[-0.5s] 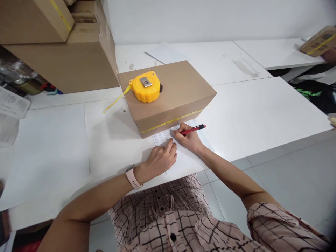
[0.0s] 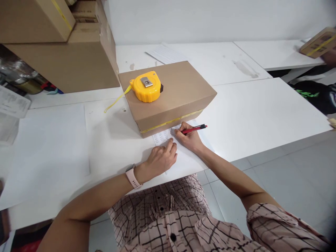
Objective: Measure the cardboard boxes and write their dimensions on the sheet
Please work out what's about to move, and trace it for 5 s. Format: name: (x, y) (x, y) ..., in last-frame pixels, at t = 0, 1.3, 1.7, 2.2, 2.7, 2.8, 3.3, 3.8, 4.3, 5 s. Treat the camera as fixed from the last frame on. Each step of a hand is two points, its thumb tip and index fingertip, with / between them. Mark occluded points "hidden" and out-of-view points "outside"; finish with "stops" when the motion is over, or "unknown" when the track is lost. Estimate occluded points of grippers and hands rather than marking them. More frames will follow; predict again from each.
red and black pen: (193, 129) (193, 129) (193, 129) (198, 128) (216, 131) (209, 132) stops
yellow tape measure: (147, 87) (147, 87) (147, 87) (147, 87) (147, 87) (147, 87) (176, 106) (158, 119) (65, 111) (91, 99)
left hand: (174, 153)/(174, 144) (174, 153)/(175, 144) (175, 153)/(174, 144) (174, 153)/(174, 144) (170, 139)/(172, 133) (165, 122)/(162, 106) (190, 109)/(162, 79) (169, 120)/(144, 95) (60, 104)/(63, 103) (91, 92)/(85, 88)
right hand: (175, 130)/(183, 134) (175, 131)/(183, 135) (175, 130)/(183, 134) (179, 128)/(186, 132) (216, 127)/(209, 120) (217, 126)/(210, 117) (237, 111)/(222, 108) (261, 73)/(267, 68) (203, 69)/(208, 69) (191, 71)/(199, 80)

